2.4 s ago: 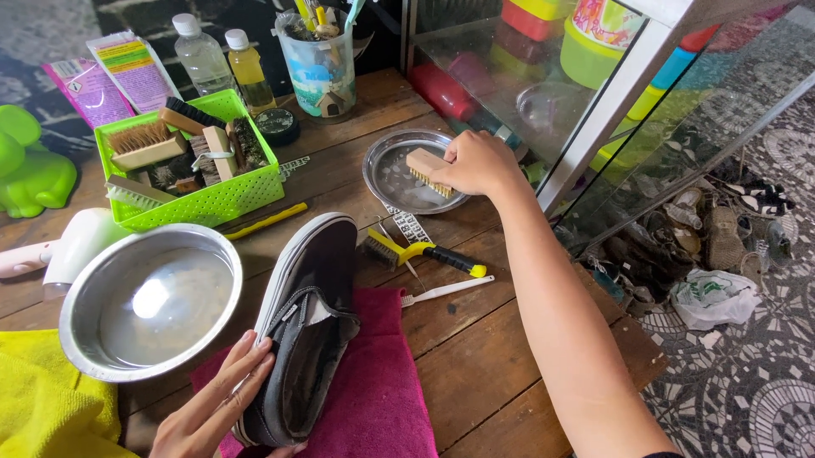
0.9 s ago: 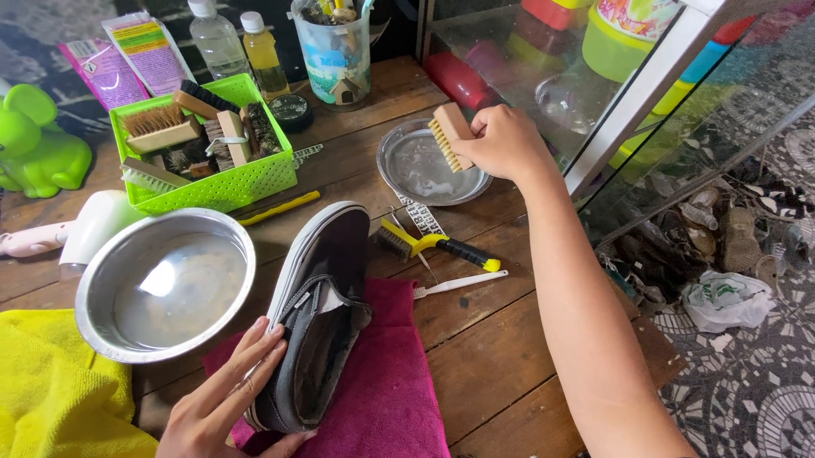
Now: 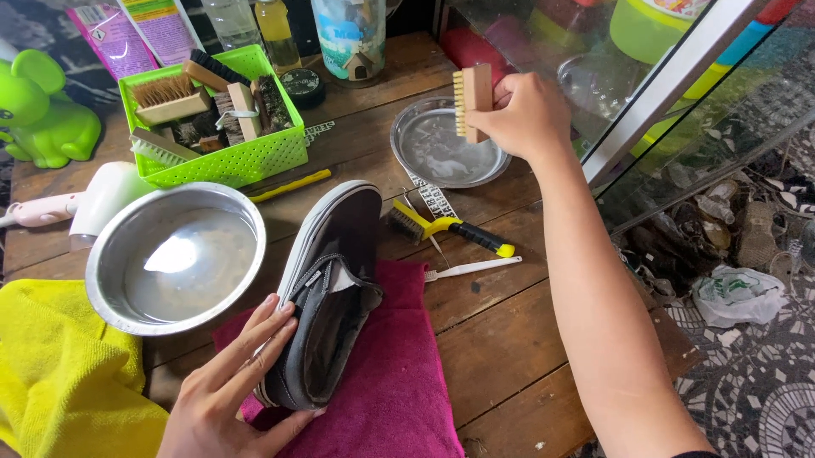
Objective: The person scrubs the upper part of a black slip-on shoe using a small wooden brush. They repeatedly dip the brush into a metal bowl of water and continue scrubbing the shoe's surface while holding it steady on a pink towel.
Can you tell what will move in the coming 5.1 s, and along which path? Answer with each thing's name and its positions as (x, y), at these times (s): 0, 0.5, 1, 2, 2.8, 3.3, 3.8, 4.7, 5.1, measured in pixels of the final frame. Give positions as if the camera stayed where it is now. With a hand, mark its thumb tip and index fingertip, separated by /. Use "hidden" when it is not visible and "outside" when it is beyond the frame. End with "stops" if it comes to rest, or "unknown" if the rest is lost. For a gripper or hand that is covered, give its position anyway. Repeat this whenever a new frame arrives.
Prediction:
small wooden scrub brush: (475, 103) (473, 101) (373, 348) (370, 341) (373, 334) (365, 366) (363, 361) (380, 334) (367, 354)
black slip-on shoe with white sole: (323, 293) (316, 294) (293, 294) (310, 293) (312, 291) stops
left hand: (323, 411)/(297, 327) (320, 410)/(291, 327) (306, 406)/(277, 323) (309, 404)/(295, 332) stops
right hand: (469, 124)/(485, 117) (471, 114)/(472, 110) (385, 358)/(389, 355) (361, 361)/(341, 329) (372, 357)/(385, 349) (372, 377)/(372, 368) (372, 384)/(357, 361) (378, 360)/(369, 341) (370, 385)/(343, 363)

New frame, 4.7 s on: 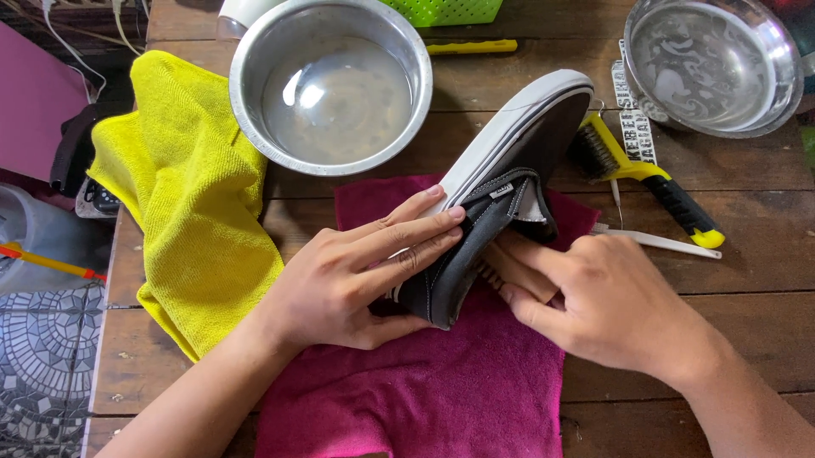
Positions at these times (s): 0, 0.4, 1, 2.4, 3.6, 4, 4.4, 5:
small wooden scrub brush: (517, 271) (499, 289) (528, 254) (511, 268) (504, 266) (523, 246) (499, 272) (518, 253)
left hand: (443, 313)/(459, 239) (440, 315)/(458, 240) (443, 316)/(458, 238) (439, 319)/(451, 232) (436, 315)/(448, 230) stops
right hand: (506, 299)/(499, 272) (494, 324)/(465, 284) (520, 280)/(535, 268) (498, 295)/(479, 252) (497, 294)/(488, 254) (516, 277)/(490, 236) (492, 301)/(498, 278) (507, 286)/(512, 263)

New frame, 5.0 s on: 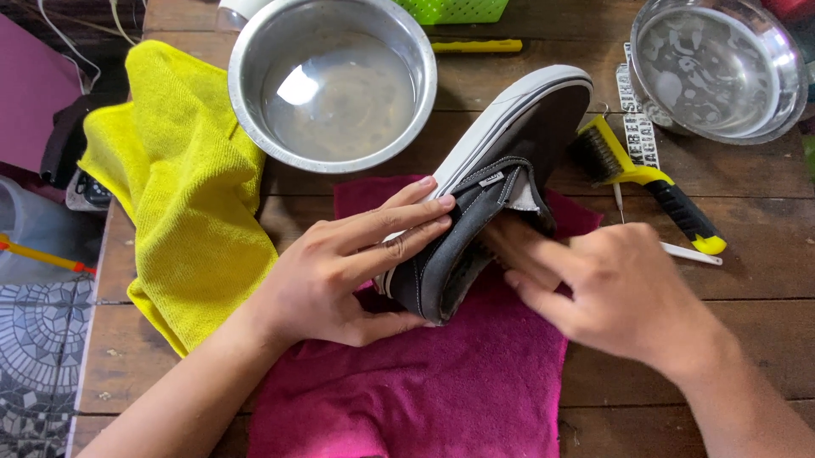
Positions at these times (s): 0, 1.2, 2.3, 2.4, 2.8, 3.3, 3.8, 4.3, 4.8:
small wooden scrub brush: (520, 254) (460, 271) (465, 266) (455, 284) (475, 261) (477, 264) (480, 267) (473, 271) (483, 256)
left hand: (433, 319)/(448, 227) (431, 314)/(440, 222) (434, 322)/(447, 232) (436, 320)/(447, 233) (436, 316)/(448, 232) (439, 313)/(454, 236) stops
right hand: (508, 287)/(512, 264) (494, 247)/(472, 247) (470, 242)/(473, 258) (474, 254)/(467, 263) (467, 285)/(503, 253) (447, 295)/(497, 243) (469, 272)/(494, 258) (455, 282)/(477, 253) (466, 268)/(480, 250)

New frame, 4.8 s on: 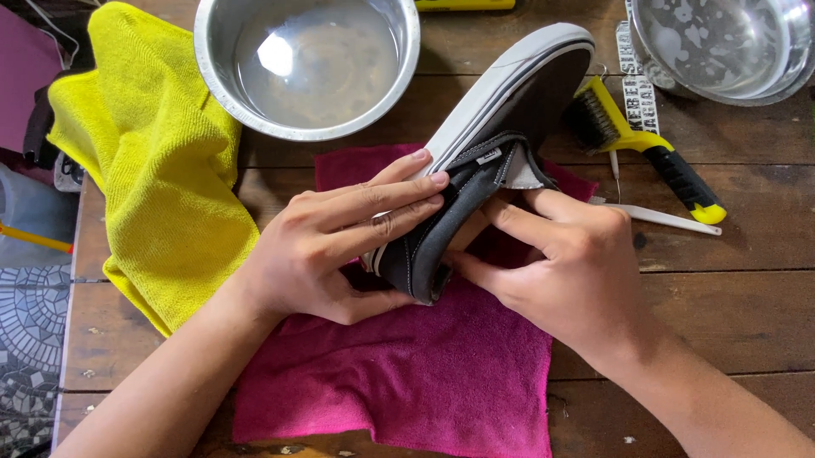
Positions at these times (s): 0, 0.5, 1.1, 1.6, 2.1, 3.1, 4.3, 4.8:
small wooden scrub brush: (470, 229) (467, 237) (458, 246) (471, 254) (495, 276) (466, 262) (459, 255) (472, 238)
black slip-on shoe with white sole: (485, 162) (483, 164) (485, 160) (480, 156) (467, 148) (483, 167) stops
left hand: (426, 290)/(441, 210) (425, 294)/(440, 210) (424, 296)/(439, 212) (422, 293)/(434, 203) (416, 295)/(427, 194) (425, 296)/(440, 213) stops
right hand: (452, 241)/(466, 222) (451, 244)/(472, 238) (443, 252)/(455, 236) (469, 297)/(471, 236) (509, 342)/(490, 257) (449, 288)/(466, 247) (446, 265)/(458, 227) (455, 256)/(465, 216)

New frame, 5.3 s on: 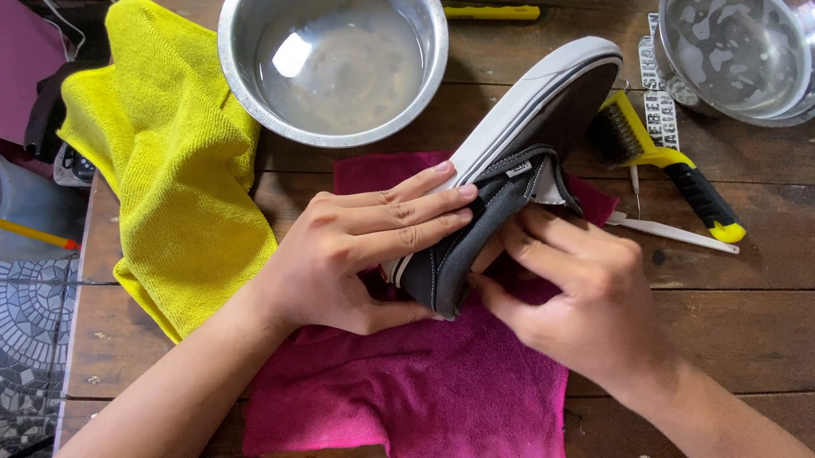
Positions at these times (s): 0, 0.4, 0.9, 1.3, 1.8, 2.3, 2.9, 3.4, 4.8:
small wooden scrub brush: (488, 254) (478, 267) (478, 261) (476, 258) (481, 243) (485, 253) (494, 257) (475, 265) (487, 245)
black slip-on shoe with white sole: (511, 174) (514, 177) (514, 175) (508, 170) (504, 165) (499, 159) (500, 162) (513, 174) (509, 177)
left hand: (451, 312)/(469, 222) (449, 308)/(470, 224) (447, 310)/(466, 220) (443, 316)/(466, 217) (439, 316)/(457, 208) (434, 311)/(449, 201) (441, 313)/(456, 208) (447, 312)/(466, 221) (442, 309)/(465, 223)
right hand: (475, 270)/(482, 243) (470, 272)/(475, 247) (467, 274)/(474, 238) (464, 277)/(474, 228) (462, 267)/(485, 219) (476, 290)/(492, 228) (501, 283)/(492, 219) (460, 282)/(479, 241) (465, 258)/(483, 235)

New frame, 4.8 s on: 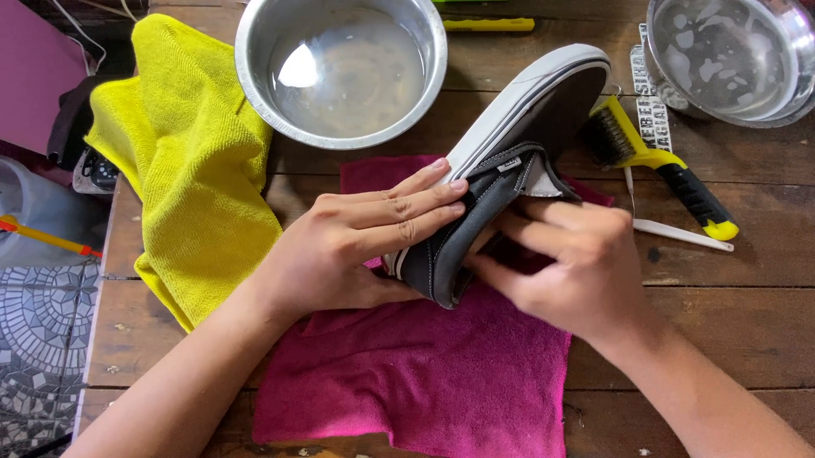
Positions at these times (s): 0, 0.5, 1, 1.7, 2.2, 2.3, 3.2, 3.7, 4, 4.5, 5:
right hand: (464, 250)/(480, 228) (467, 245)/(485, 227) (465, 244)/(483, 224) (467, 254)/(486, 233) (467, 239)/(491, 230) (466, 240)/(492, 234) (458, 256)/(482, 242) (463, 245)/(497, 241) (457, 255)/(488, 225) (458, 254)/(486, 206) (454, 266)/(476, 219)

